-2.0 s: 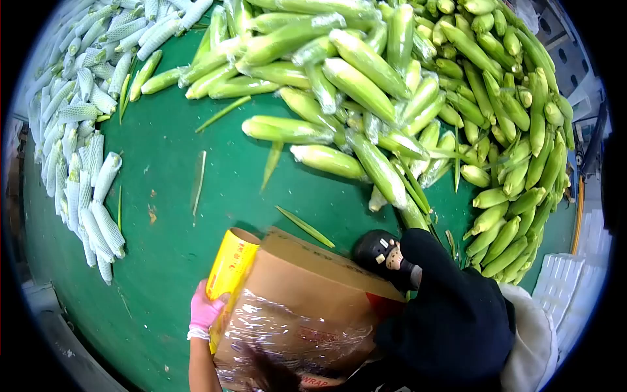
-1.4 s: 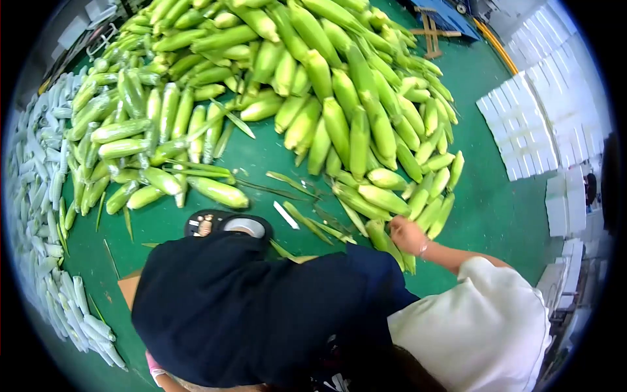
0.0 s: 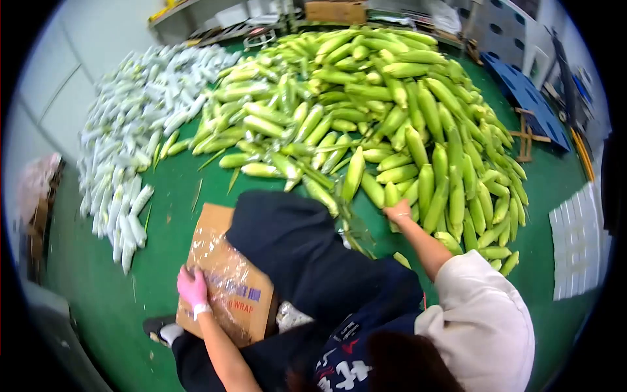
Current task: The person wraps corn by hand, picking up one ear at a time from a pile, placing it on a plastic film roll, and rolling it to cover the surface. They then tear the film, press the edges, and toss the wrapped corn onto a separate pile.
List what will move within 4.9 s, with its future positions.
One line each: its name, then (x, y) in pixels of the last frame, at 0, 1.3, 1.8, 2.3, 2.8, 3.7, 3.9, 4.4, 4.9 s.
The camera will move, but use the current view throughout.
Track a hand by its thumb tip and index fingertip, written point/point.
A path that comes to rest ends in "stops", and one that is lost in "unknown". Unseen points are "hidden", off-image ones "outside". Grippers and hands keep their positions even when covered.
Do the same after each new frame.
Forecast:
ear of green corn: (393, 203) (225, 304) (225, 284) (233, 295) (249, 276) (286, 259) (261, 249) (265, 81) hidden
left hand: (197, 269)/(183, 266) (215, 336)/(222, 333) (234, 303)/(213, 300) (240, 303)/(214, 302) (254, 283)/(244, 285) (272, 275)/(266, 268) (240, 237)/(222, 230) (213, 221)/(212, 219) (218, 315)/(213, 319)
right hand: (383, 210)/(407, 201) (243, 288)/(217, 292) (243, 239)/(236, 234) (230, 284)/(218, 266) (234, 290)/(236, 295) (293, 231)/(288, 238) (290, 231)/(288, 243) (279, 93)/(281, 95) (339, 168)/(351, 164)

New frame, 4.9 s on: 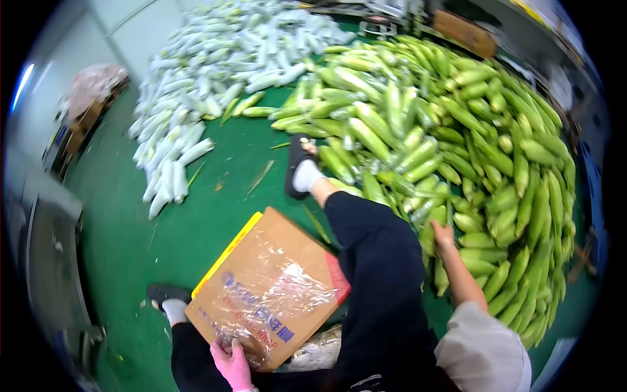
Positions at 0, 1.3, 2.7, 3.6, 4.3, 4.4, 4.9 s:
ear of green corn: (432, 228) (240, 319) (321, 353) (325, 338) (306, 245) (292, 266) (292, 296)
left hand: (237, 341)/(228, 338) (255, 327)/(233, 310) (322, 379)/(318, 355) (290, 342)/(280, 330) (256, 228)/(281, 218) (245, 243)/(270, 235) (260, 276)/(284, 264)
right hand: (429, 223)/(441, 222) (304, 282)/(300, 278) (287, 300)/(277, 330) (341, 323)/(341, 311) (337, 273)/(331, 230) (328, 302)/(317, 256) (313, 331)/(304, 288)

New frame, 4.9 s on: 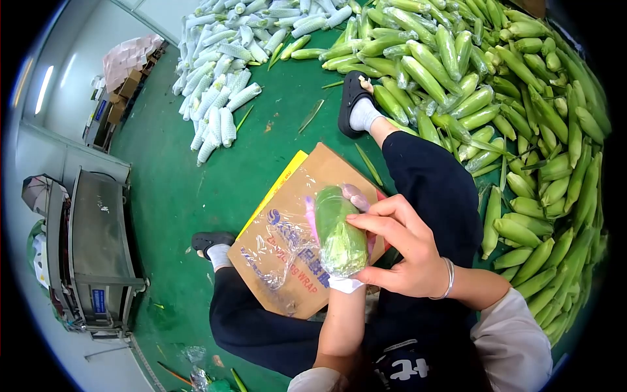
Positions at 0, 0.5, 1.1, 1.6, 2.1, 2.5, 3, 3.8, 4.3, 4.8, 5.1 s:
ear of green corn: (339, 231) (341, 235) (404, 44) (324, 190) (334, 208) (389, 53) hidden hidden hidden hidden hidden
ear of green corn: (491, 222) (491, 222) (491, 222) (491, 222) (491, 222) (491, 222) (495, 219) (244, 261) (267, 263) (299, 292) (280, 269)
left hand: (307, 212)/(333, 199) (319, 220)/(347, 204) (320, 195)/(327, 187) (303, 184)/(317, 163) (318, 200)/(331, 177) (315, 205)/(319, 194) (275, 271)/(278, 266) (274, 287)/(267, 288) (282, 270)/(261, 260) (315, 298)/(296, 281) (304, 278)/(273, 263)
right hand: (356, 274)/(353, 221) (352, 269)/(350, 216) (407, 38)/(406, 50) (363, 221)/(354, 188) (360, 235)/(360, 241) (392, 60)/(397, 68) (488, 219)/(503, 209) (292, 219)/(291, 210) (301, 228)/(311, 232) (336, 226)/(335, 221) (299, 246)/(296, 223)

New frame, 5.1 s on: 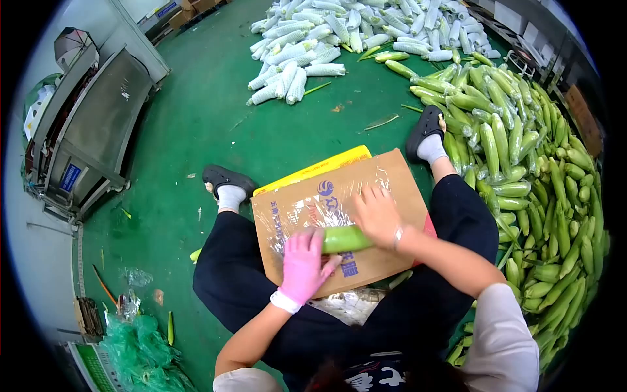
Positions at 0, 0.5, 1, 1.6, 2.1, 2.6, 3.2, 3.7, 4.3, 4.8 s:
ear of green corn: (341, 239) (380, 285) (413, 288) hidden hidden hidden hidden hidden hidden hidden
ear of green corn: (511, 290) (511, 290) (511, 290) (511, 290) (531, 205) (317, 208) (317, 207) (323, 218) (312, 210) (318, 222)
left hand: (336, 259)/(317, 231) (367, 285)/(377, 299) (387, 261)/(383, 249) (343, 216)/(344, 212) (304, 255)/(286, 243) (284, 248)/(280, 253) (291, 247)/(281, 253) (314, 224)/(299, 205) (279, 239)/(284, 253) (297, 218)/(298, 212)
right hand: (347, 227)/(352, 205) (337, 247)/(322, 228) (419, 274)/(409, 283) (502, 261)/(509, 240) (517, 231)/(527, 218) (334, 219)/(321, 195) (336, 219)/(323, 192) (335, 229)/(329, 204) (337, 224)/(332, 197) (335, 229)/(320, 208)

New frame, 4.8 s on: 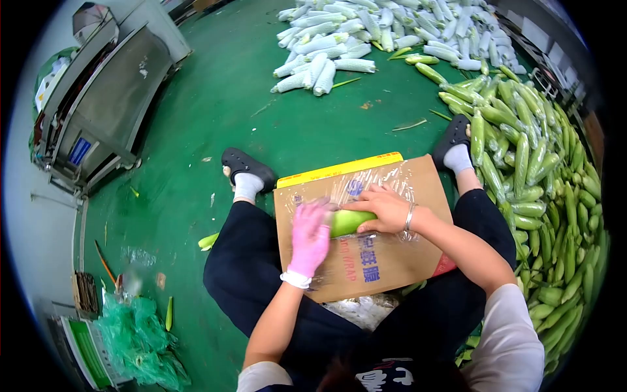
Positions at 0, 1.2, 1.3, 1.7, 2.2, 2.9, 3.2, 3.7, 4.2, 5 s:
ear of green corn: (347, 222) (383, 248) (393, 274) (396, 308) (526, 159) hidden hidden hidden hidden hidden
ear of green corn: hidden hidden hidden hidden hidden (556, 199) (370, 192) (364, 205) (371, 265) (365, 225)
left hand: (327, 217)/(327, 210) (379, 266)/(363, 257) (387, 283)/(379, 285) (375, 321)/(375, 316) (487, 211)/(482, 196) (311, 251)/(287, 237) (319, 250)/(304, 250) (354, 228)/(341, 198) (360, 280)/(354, 252) (362, 239)/(349, 214)
right hand: (362, 231)/(350, 208) (348, 241)/(337, 229) (356, 253)/(342, 232) (416, 273)/(410, 277) (510, 179)/(513, 180) (560, 208)/(572, 191) (397, 186)/(403, 177) (382, 211)/(387, 206) (407, 237)/(405, 227) (340, 211)/(341, 210)

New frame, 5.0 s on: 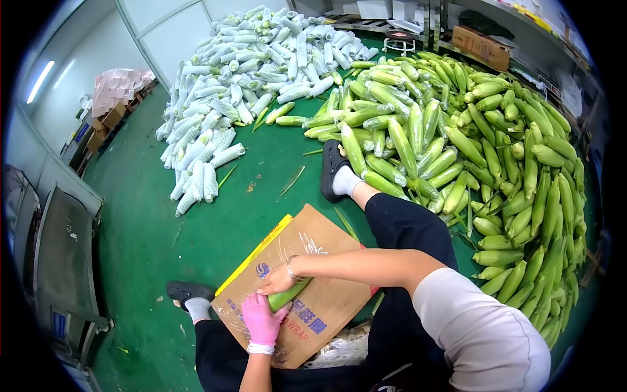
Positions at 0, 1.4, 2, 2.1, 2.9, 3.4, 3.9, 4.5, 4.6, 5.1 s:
ear of green corn: (286, 293) (352, 304) (361, 97) (375, 110) hidden hidden hidden hidden hidden hidden
ear of green corn: hidden hidden hidden hidden (278, 234) (264, 299) (295, 297) (292, 294) (307, 302) (342, 317)
left hand: (289, 305)/(264, 294) (347, 287)/(332, 279) (347, 192)/(337, 187) (326, 224)/(319, 218) (262, 327)/(246, 333) (236, 306)/(236, 301) (293, 324)/(273, 313) (294, 306)/(274, 296) (305, 312)/(300, 311) (333, 341)/(331, 331)
right hand: (258, 295)/(264, 291) (374, 280)/(363, 295) (377, 109)/(376, 118) (406, 121)/(401, 112) (309, 242)/(295, 219) (283, 297)/(258, 287) (317, 249)/(317, 251) (261, 303)/(260, 299) (273, 311)/(267, 303) (350, 288)/(349, 294)

